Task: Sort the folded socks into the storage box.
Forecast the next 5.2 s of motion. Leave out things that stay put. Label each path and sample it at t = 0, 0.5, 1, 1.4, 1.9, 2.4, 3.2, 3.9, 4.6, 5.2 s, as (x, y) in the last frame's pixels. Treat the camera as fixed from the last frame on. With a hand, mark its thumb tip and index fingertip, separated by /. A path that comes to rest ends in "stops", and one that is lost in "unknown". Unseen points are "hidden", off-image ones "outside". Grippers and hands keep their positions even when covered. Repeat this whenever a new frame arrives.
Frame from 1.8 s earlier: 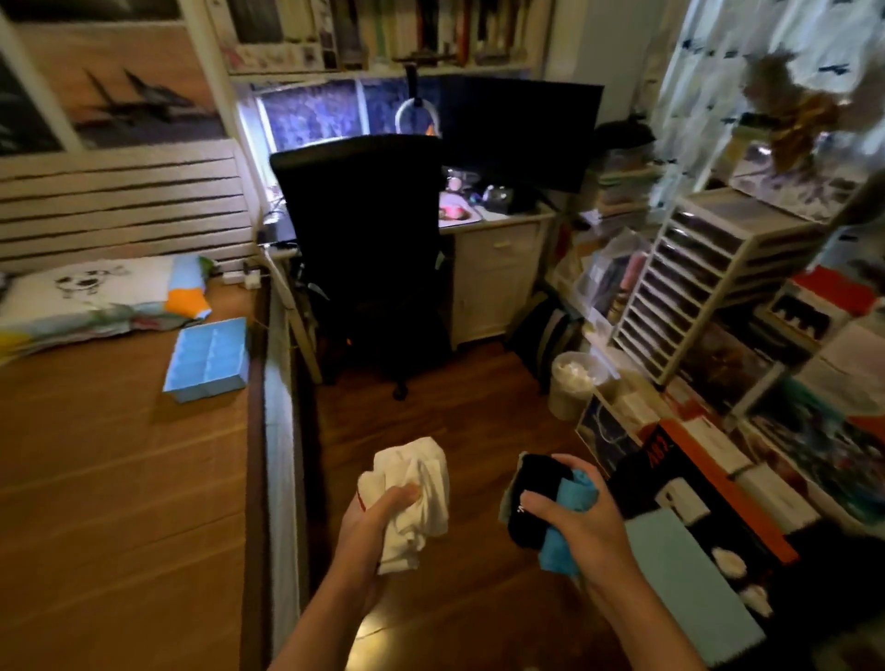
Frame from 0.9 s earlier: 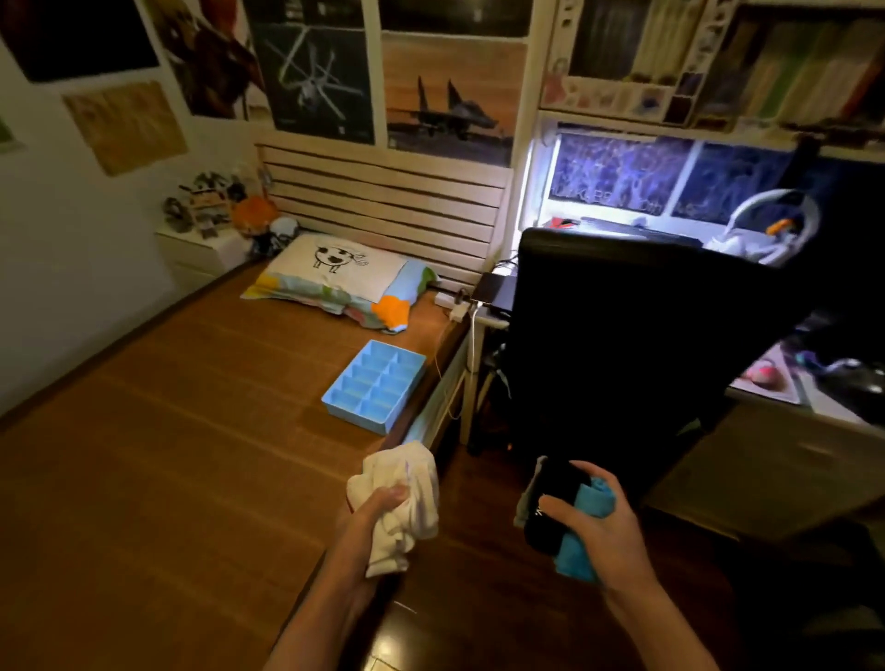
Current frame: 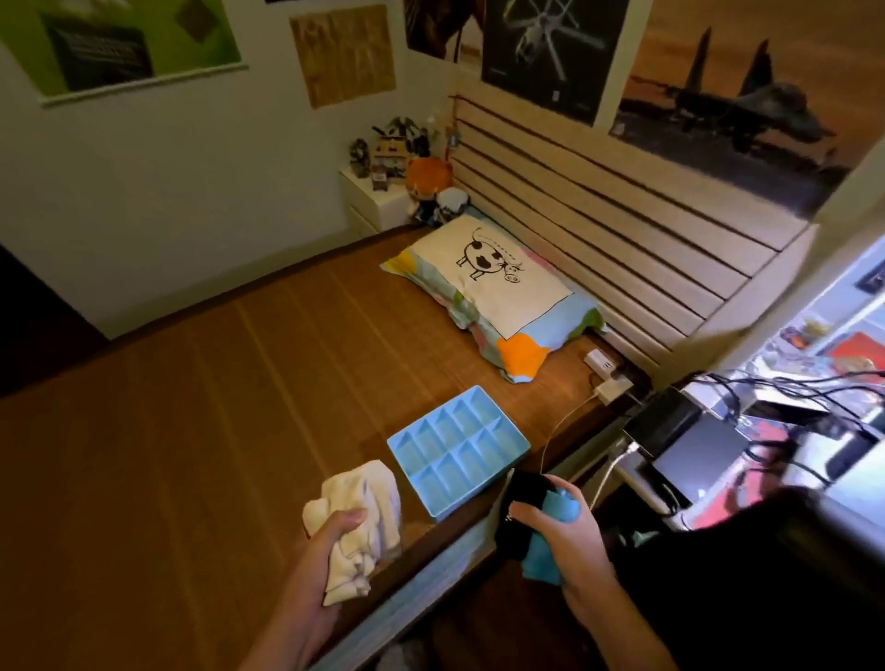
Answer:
blue folded socks: (550, 537) (505, 437) (430, 444) (423, 454) (376, 480) (368, 497) (396, 431) (398, 443) stops
black folded socks: (521, 512) (459, 388) (394, 403) (390, 415) (353, 442) (344, 464) hidden hidden (353, 454) (370, 459)
plain cream folded socks: (357, 520) (349, 456) (360, 477) (376, 478) (327, 491) (322, 487) stops
white socks with red and navy stripes: hidden hidden (342, 474) (382, 490) (347, 507) (343, 505) (330, 529) stops
left hand: (369, 522)/(361, 515) (361, 440)/(351, 450) (368, 459)/(362, 469) (401, 486)/(366, 473) (359, 511)/(320, 482) (358, 496)/(318, 481) (380, 449)/(379, 439) (379, 446)/(380, 441) (340, 475)/(345, 464) (331, 482)/(336, 470)
right hand: (511, 512)/(538, 480) (475, 420)/(499, 412) (407, 443)/(419, 428) (401, 454)/(413, 437) (370, 493)/(372, 462) (358, 513)/(366, 483) (383, 437)/(398, 424) (395, 454)/(401, 442) (365, 505)/(373, 485) (361, 484)/(377, 471)

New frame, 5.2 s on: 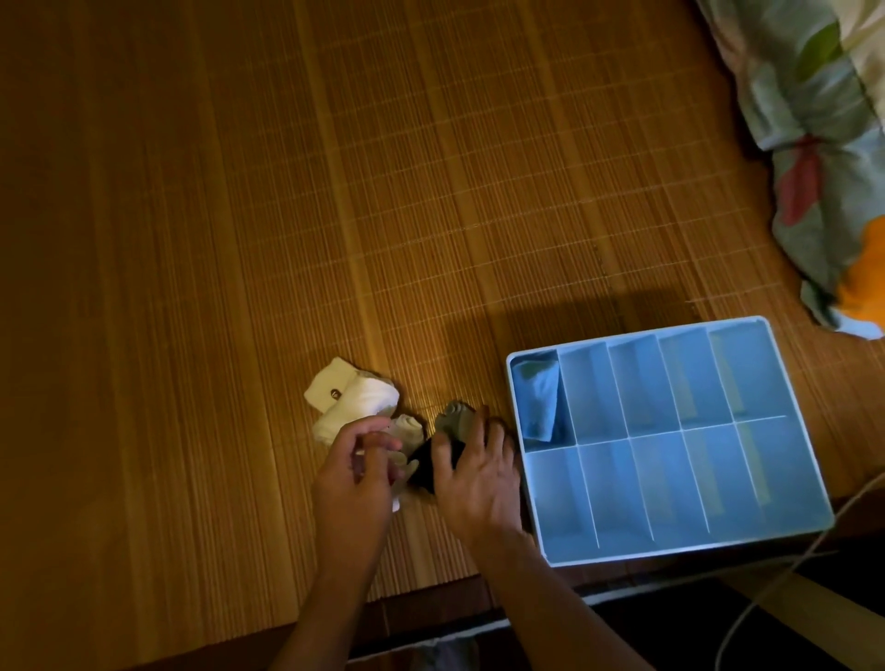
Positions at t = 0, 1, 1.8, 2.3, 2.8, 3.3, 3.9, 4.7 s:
grey folded socks: (455, 421) (573, 418) (677, 416) (595, 371) (581, 369) (582, 381) stops
black folded socks: (430, 465) (430, 465) (430, 465) (430, 465) (430, 465) (430, 465) (419, 512) (525, 419)
left hand: (376, 440)/(393, 424) (535, 416)/(542, 390) (639, 415)/(643, 404) (567, 390)/(596, 388) (534, 371)/(555, 364) (458, 416)/(472, 408) (383, 481)/(400, 475) (494, 402)/(493, 382)
right hand: (438, 442)/(473, 411) (561, 401)/(533, 382) (655, 416)/(659, 437) (592, 376)/(585, 366) (579, 397)/(587, 378) (514, 416)/(508, 396) (431, 513)/(450, 449) (546, 430)/(547, 395)

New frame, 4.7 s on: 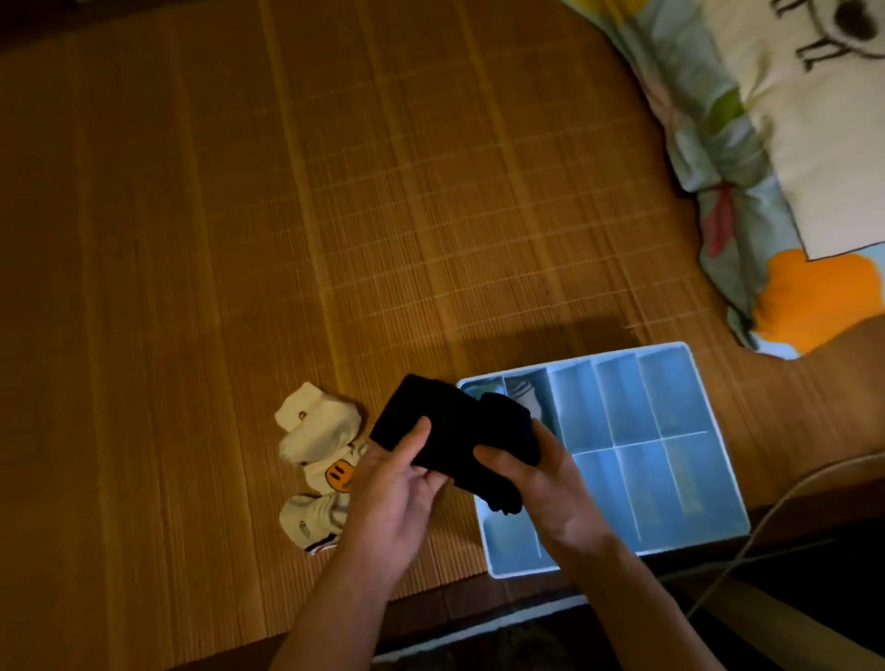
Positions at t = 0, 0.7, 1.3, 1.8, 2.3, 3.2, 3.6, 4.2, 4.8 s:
black folded socks: (456, 439) (601, 428) (641, 438) (648, 437) (611, 405) (572, 374) (574, 384) stops
plain cream folded socks: (318, 423) (318, 423) (318, 423) (318, 423) (318, 423) (318, 423) (318, 423) (332, 412) (360, 388)
left hand: (433, 424)/(437, 406) (556, 414)/(562, 409) (642, 441)/(611, 403) (645, 441)/(620, 410) (568, 423)/(575, 417) (548, 393)/(570, 389) (392, 402)/(409, 395) (346, 427)/(324, 400) (362, 391)/(378, 376)
right hand: (475, 448)/(484, 416) (610, 416)/(571, 398) (620, 422)/(631, 405) (656, 433)/(610, 422) (599, 429)/(605, 418) (577, 382)/(578, 374) (435, 419)/(426, 400) (381, 459)/(372, 452) (377, 359)/(363, 367)

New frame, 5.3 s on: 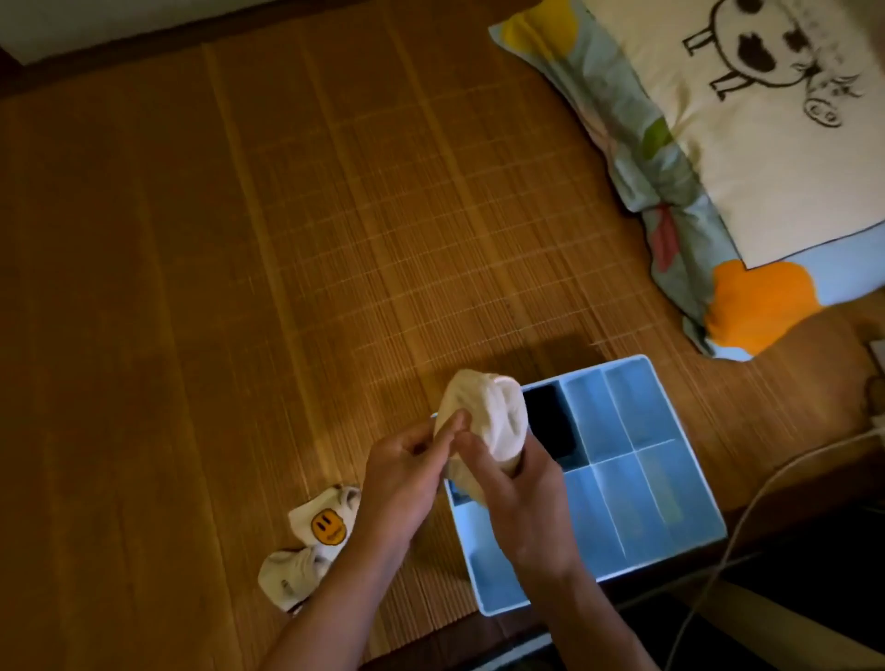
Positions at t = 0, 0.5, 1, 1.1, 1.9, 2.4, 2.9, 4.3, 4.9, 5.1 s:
plain cream folded socks: (483, 425) (564, 434) (604, 412) (606, 409) (613, 388) (604, 389) (595, 395) (606, 401) (611, 412) (607, 412)
left hand: (459, 412)/(463, 447) (608, 441)/(572, 424) (622, 403)/(577, 406) (629, 395)/(578, 403) (635, 396)/(583, 376) (622, 398)/(581, 373) (598, 405)/(580, 396) (591, 412)/(598, 417) (612, 411)/(603, 415) (617, 413)/(594, 423)
right hand: (460, 436)/(470, 423) (543, 494)/(584, 436) (597, 452)/(619, 414) (601, 441)/(620, 409) (614, 433)/(620, 402) (597, 439)/(610, 399) (606, 446)/(608, 416) (607, 442)/(603, 415) (616, 463)/(630, 452) (616, 475)/(629, 480)

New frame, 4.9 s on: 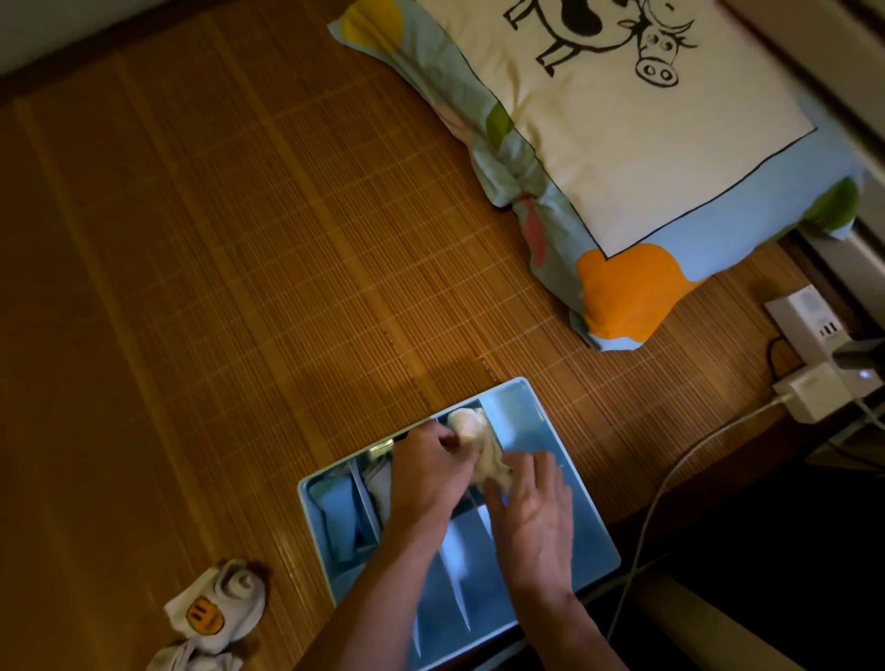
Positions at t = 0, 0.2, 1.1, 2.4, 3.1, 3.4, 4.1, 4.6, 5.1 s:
white smiley-face socks: (216, 607) (216, 607) (216, 607) (209, 611) (214, 562) (203, 535) (333, 541) (457, 521) (502, 479)
left hand: (477, 442)/(468, 449) (487, 441)/(465, 455) (470, 425)/(472, 449) (157, 648)/(161, 630) (212, 610)/(208, 571) (218, 572)/(188, 513) (376, 520)/(374, 500) (488, 488)/(509, 493) (528, 459)/(541, 455)
right hand: (496, 493)/(505, 481) (500, 504)/(509, 511) (493, 438)/(510, 462) (233, 609)/(233, 595) (201, 576)/(215, 545) (168, 568)/(185, 526) (327, 517)/(352, 460) (410, 582)/(452, 464) (527, 474)/(529, 427)

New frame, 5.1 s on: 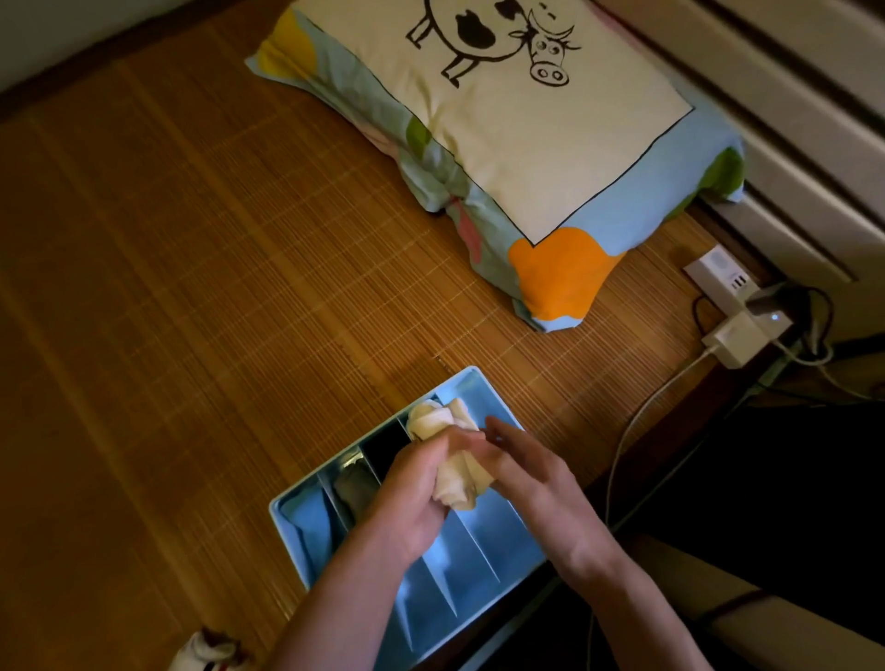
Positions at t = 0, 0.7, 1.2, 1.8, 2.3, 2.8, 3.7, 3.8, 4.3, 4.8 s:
white smiley-face socks: (459, 461) (489, 400) (466, 406) (476, 414) stops
white socks with red and navy stripes: (209, 654) (209, 654) (209, 654) (209, 654) outside (223, 658) (214, 587) (232, 570) (307, 538) (380, 557)
left hand: (481, 438)/(491, 432) (455, 379)/(450, 370) (433, 398)/(437, 389) (235, 512)/(251, 501) outside outside/(154, 650) (194, 603)/(188, 563) (201, 606)/(204, 554) (280, 590)/(286, 544) (321, 601)/(336, 571)
right hand: (473, 448)/(478, 408) (481, 420)/(501, 396) (481, 418)/(488, 404) (347, 512)/(329, 489) outside/(198, 647) outside/(196, 654) (156, 600)/(146, 575) (203, 571)/(188, 548) (284, 555)/(299, 523) (344, 569)/(359, 560)

